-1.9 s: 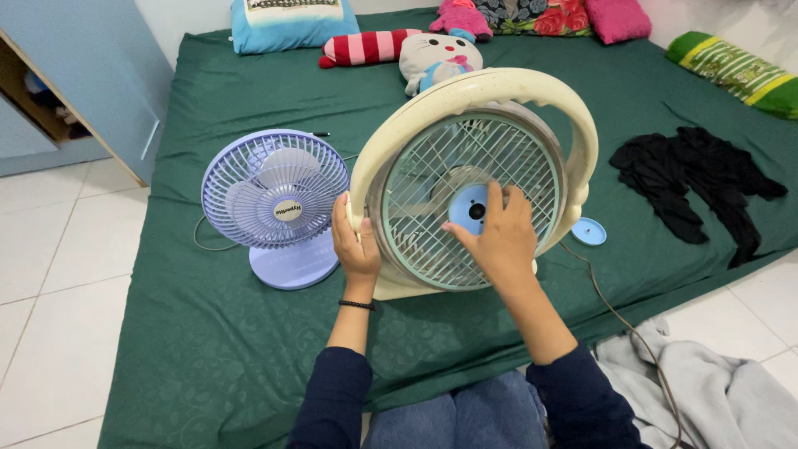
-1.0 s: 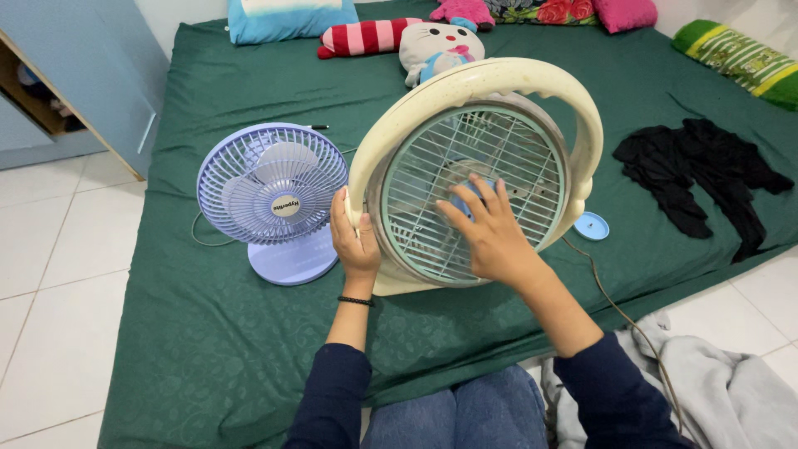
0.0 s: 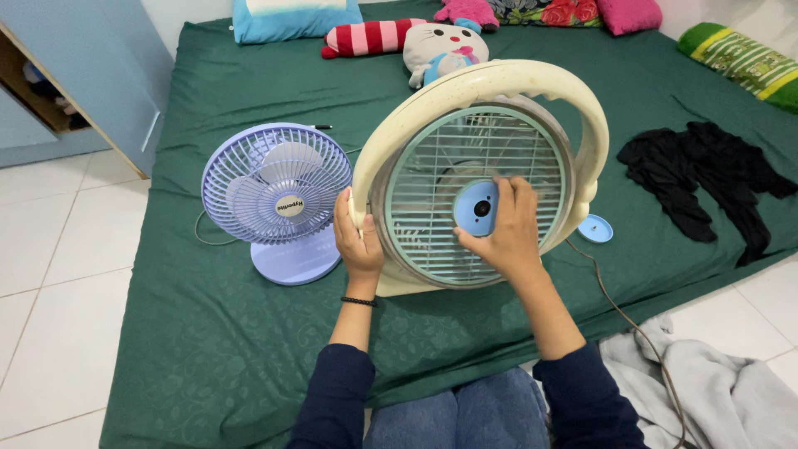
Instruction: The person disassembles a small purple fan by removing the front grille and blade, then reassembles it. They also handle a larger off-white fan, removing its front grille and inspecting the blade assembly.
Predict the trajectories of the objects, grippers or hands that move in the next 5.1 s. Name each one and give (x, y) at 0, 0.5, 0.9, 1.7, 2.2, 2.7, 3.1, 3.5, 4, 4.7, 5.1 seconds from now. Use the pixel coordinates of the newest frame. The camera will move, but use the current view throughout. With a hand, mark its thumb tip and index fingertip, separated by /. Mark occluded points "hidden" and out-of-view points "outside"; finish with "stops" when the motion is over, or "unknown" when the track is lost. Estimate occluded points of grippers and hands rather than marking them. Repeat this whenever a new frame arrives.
large off-white fan: (475, 186) (477, 187) (477, 187) (475, 186) (474, 185) (473, 186) (474, 185) (474, 185) (476, 190) (461, 194) (455, 193)
light blue round fan grille: (480, 203) (482, 203) (482, 204) (479, 202) (487, 205) (491, 206) (505, 205) (511, 218) (606, 275) (685, 300) (693, 250)
right hand: (460, 233)/(498, 179) (478, 240)/(478, 182) (488, 237)/(472, 186) (461, 233)/(496, 179) (479, 243)/(489, 184) (482, 249)/(501, 190) (490, 247)/(533, 188) (497, 254)/(545, 196) (617, 266)/(611, 240) (691, 316)/(669, 297) (705, 265)/(682, 246)

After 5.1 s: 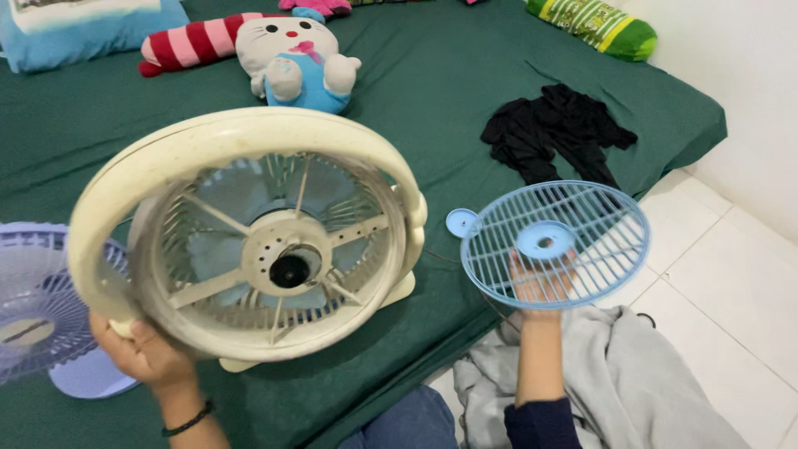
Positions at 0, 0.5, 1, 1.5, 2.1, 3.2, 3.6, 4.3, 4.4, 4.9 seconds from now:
light blue round fan grille: (551, 243) (492, 226) (477, 219) (471, 228) (468, 224) (455, 240) stops
right hand: (569, 251)/(549, 233) (543, 235)/(513, 225) (517, 249)/(512, 238) (502, 263)/(497, 254) (496, 264)/(489, 260) (274, 296)/(290, 265) (281, 303)/(300, 266) (289, 304)/(274, 267) (282, 309)/(281, 266) (277, 300)/(286, 265)

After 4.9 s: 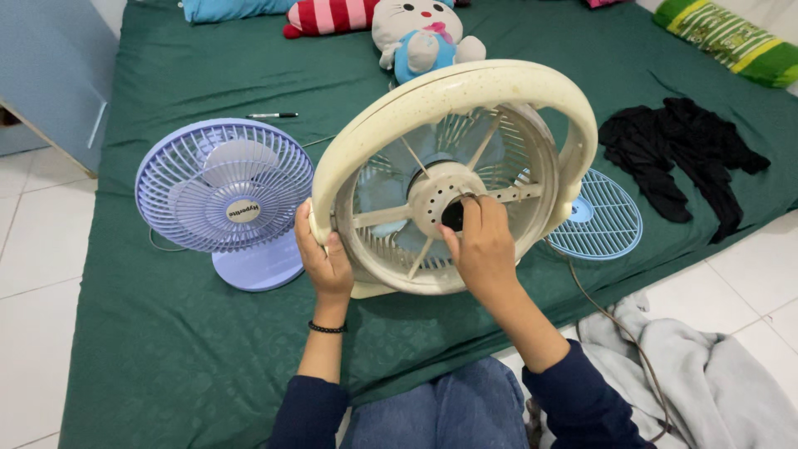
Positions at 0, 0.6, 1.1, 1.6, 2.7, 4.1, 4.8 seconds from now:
right hand: (441, 231)/(464, 198) (437, 221)/(471, 208) (440, 222)/(471, 210) (441, 222)/(471, 207) (438, 221)/(479, 214) (443, 227)/(478, 212) (449, 223)/(474, 201)

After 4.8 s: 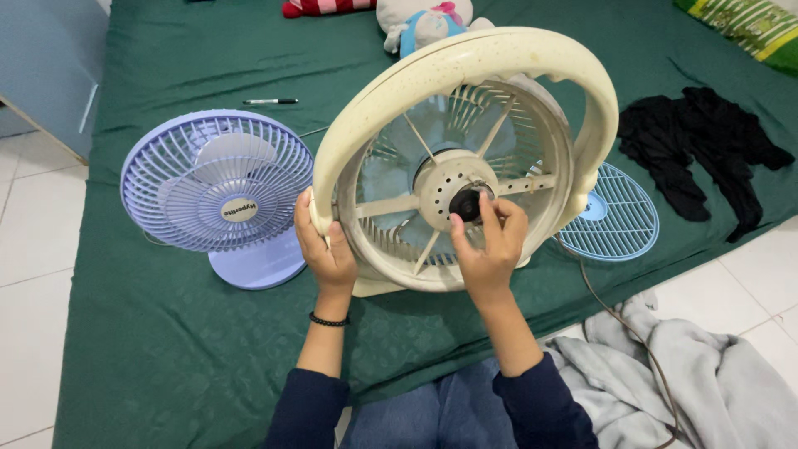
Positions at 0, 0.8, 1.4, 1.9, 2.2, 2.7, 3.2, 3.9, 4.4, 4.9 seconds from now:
right hand: (455, 217)/(483, 194) (472, 230)/(464, 201) (485, 230)/(464, 206) (458, 207)/(489, 225) (452, 213)/(484, 209) (455, 220)/(488, 204) (462, 225)/(483, 197) (480, 225)/(461, 205) (454, 215)/(474, 207) (473, 202)/(495, 199)

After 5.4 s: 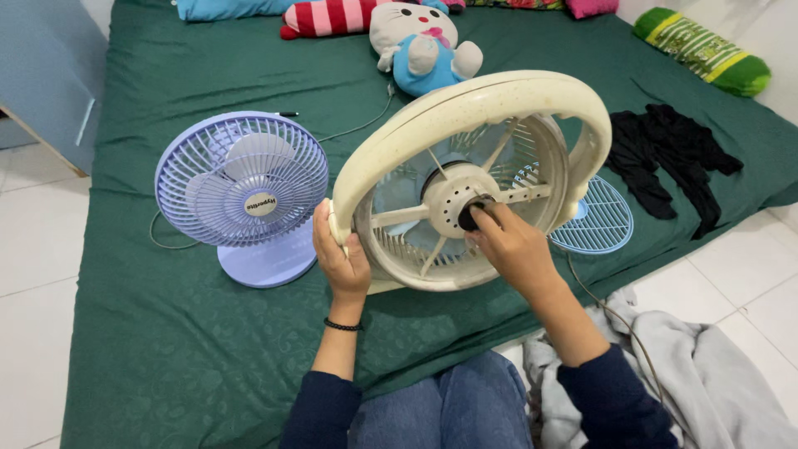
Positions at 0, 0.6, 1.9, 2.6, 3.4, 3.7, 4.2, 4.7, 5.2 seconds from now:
large off-white fan: (464, 196) (463, 188) (479, 221) (464, 194) (460, 193) (461, 187) (464, 181) (465, 181) (454, 179)
left hand: (353, 233)/(323, 208) (353, 234)/(323, 208) (359, 278)/(327, 250) (355, 234)/(322, 210) (348, 237)/(318, 209) (360, 243)/(317, 222) (439, 215)/(430, 157) (444, 221)/(428, 170) (449, 229)/(421, 165)
right hand: (470, 238)/(472, 211) (464, 233)/(479, 210) (463, 265)/(500, 254) (483, 256)/(494, 249) (502, 206)/(527, 181) (461, 214)/(492, 172) (466, 203)/(494, 165) (469, 199)/(494, 163) (443, 222)/(488, 161)

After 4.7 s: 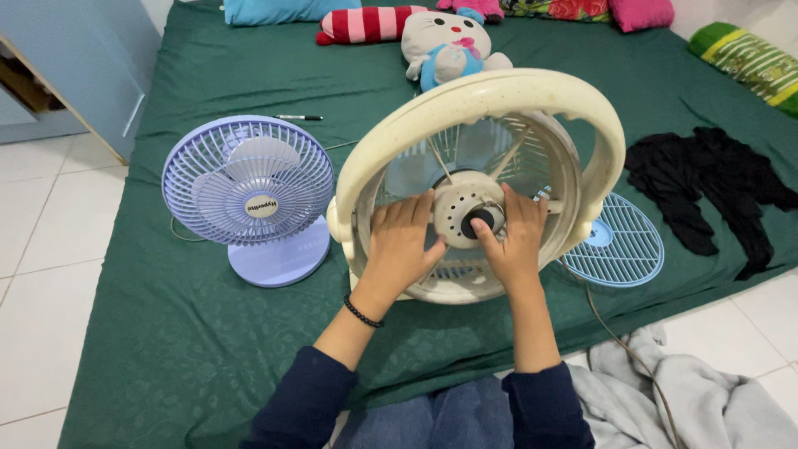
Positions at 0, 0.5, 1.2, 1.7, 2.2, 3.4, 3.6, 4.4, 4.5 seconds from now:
large off-white fan: (470, 203) (458, 200) (454, 204) (463, 202) (461, 200) (479, 179) (479, 180) (476, 181) (464, 181)
left hand: (444, 243)/(430, 189) (449, 251)/(424, 184) (391, 273)/(331, 254) (385, 259)/(330, 234) (327, 249)/(339, 227) (381, 194)/(365, 159) stops
right hand: (473, 223)/(503, 187) (445, 243)/(497, 184) (454, 228)/(483, 198) (528, 237)/(578, 206) (550, 248)/(573, 212) (450, 222)/(462, 158) (452, 221)/(469, 141) (457, 226)/(468, 147) (463, 211)/(491, 141)

